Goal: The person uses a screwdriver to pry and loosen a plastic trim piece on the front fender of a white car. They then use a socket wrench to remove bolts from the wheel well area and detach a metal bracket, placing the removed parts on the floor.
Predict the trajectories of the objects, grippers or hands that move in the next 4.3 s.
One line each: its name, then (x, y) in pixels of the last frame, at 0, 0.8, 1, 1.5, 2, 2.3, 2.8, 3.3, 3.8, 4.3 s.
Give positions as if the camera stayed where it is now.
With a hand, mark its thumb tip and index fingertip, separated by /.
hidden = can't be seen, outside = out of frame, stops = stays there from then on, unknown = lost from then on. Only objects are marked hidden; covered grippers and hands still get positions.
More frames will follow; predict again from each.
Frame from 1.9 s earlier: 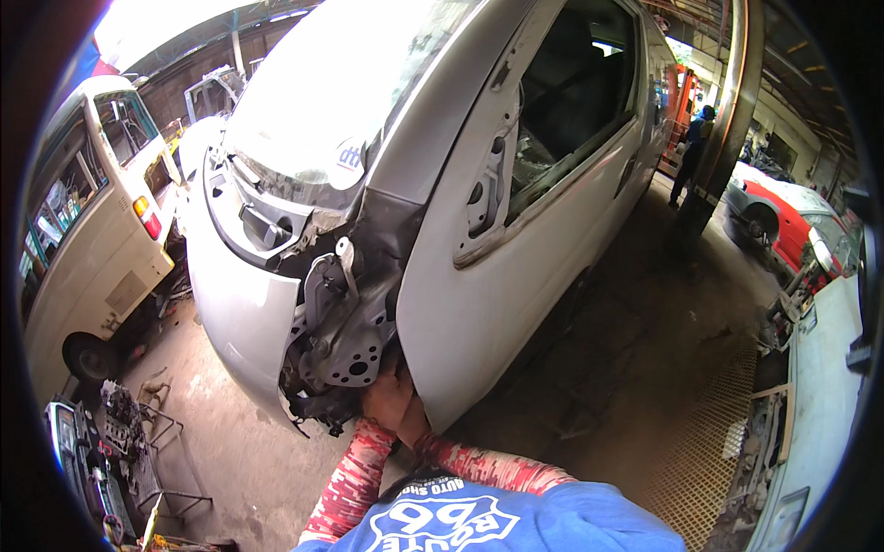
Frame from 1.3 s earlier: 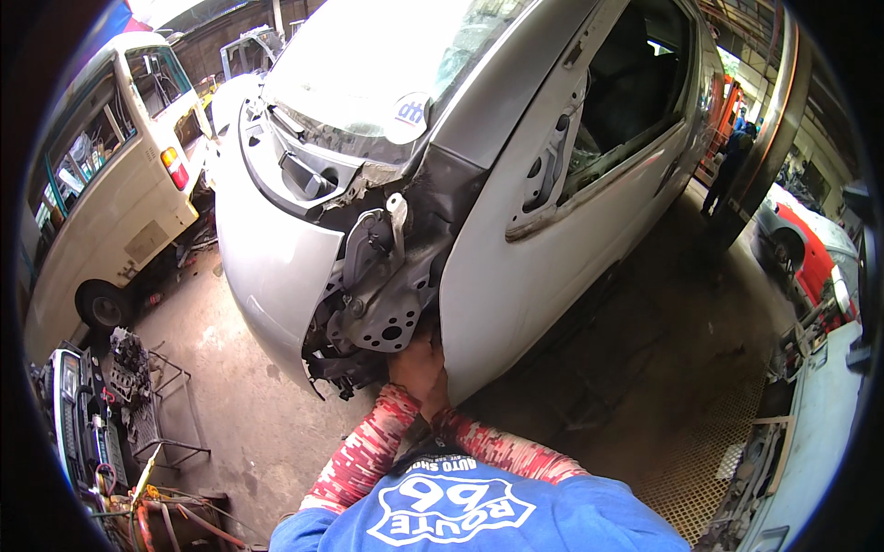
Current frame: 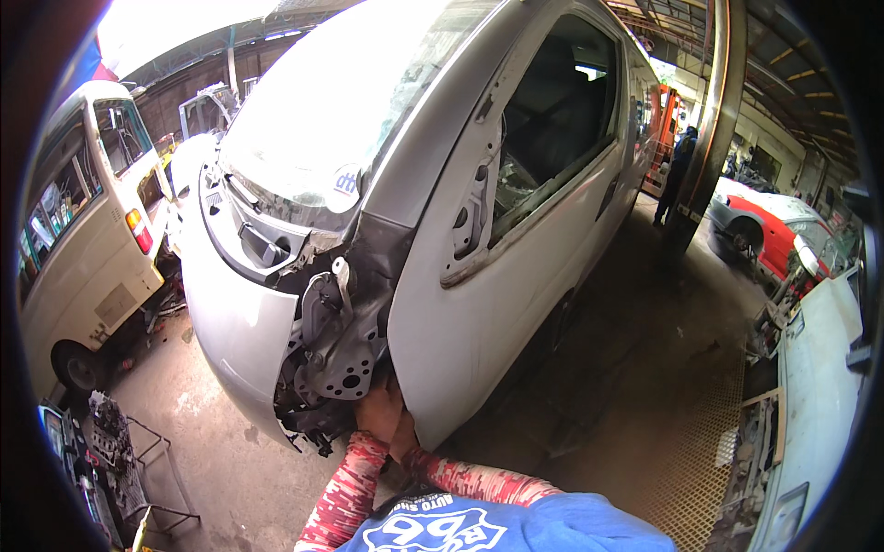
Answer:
metal hinge bracket: hidden hidden hidden (385, 418) (392, 443) (386, 468) (386, 528) outside outside outside
L-shaped socket wrench: hidden hidden hidden hidden (407, 463) (409, 486) (409, 515) outside outside outside
small metal bolt: hidden hidden hidden hidden hidden (365, 472) outside hidden hidden hidden
left hand: (394, 383)/(388, 373) (396, 380)/(389, 372) (391, 382)/(383, 388) (369, 401)/(366, 401) (360, 441)/(369, 440) (356, 470)/(364, 473) outside outside outside unknown
right hand: (367, 424)/(377, 401) (367, 419)/(378, 397) (368, 418)/(373, 408) (367, 432)/(372, 426) (386, 457)/(384, 447) (386, 483)/(382, 475) (406, 534)/(400, 534) outside outside unknown

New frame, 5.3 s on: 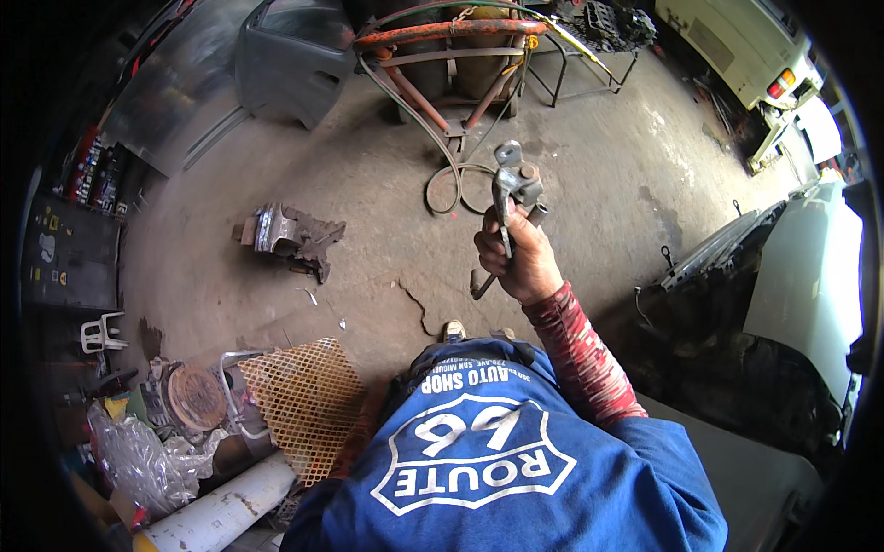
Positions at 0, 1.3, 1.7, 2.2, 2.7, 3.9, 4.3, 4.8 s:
metal hinge bracket: (514, 186) (503, 287) (450, 300) (487, 337) (490, 361) (510, 366) (523, 374) (561, 397)
L-shaped socket wrench: (497, 269) (546, 288) (496, 291) (530, 319) (525, 344) (562, 361) (556, 357) (556, 357)
left hand: (395, 381)/(388, 390) (499, 322)/(513, 273) (446, 304)/(458, 284) (499, 330)/(498, 324) (486, 355)/(492, 355) (514, 367)/(513, 370) (523, 379)/(519, 373) (540, 388)/(539, 383)
right hand: (511, 203)/(496, 227) (512, 277)/(526, 290) (500, 256)/(469, 284) (510, 306)/(498, 316) (537, 340)/(521, 348) (558, 363)/(563, 363) (528, 366)/(525, 365) (563, 388)/(558, 389)

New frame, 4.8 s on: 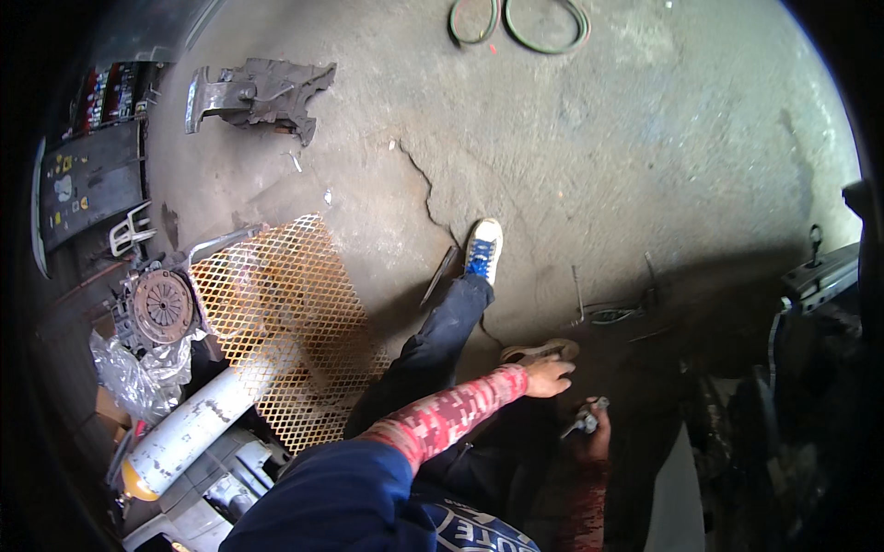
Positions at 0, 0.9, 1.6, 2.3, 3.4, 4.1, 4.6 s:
metal hinge bracket: (587, 417) (637, 520) (817, 89) (386, 168) hidden (335, 239) outside
left hand: (564, 384)/(568, 367) (419, 312)/(436, 318) (455, 255)/(429, 266) (351, 280)/(344, 182) (386, 457)/(395, 443) (307, 290)/(326, 270) (559, 417)/(577, 420)
right hand: (596, 405)/(589, 399) (623, 514)/(615, 505) (777, 48)/(787, 81) (351, 126)/(394, 220) (543, 120)/(578, 121) (312, 164)/(350, 207) outside

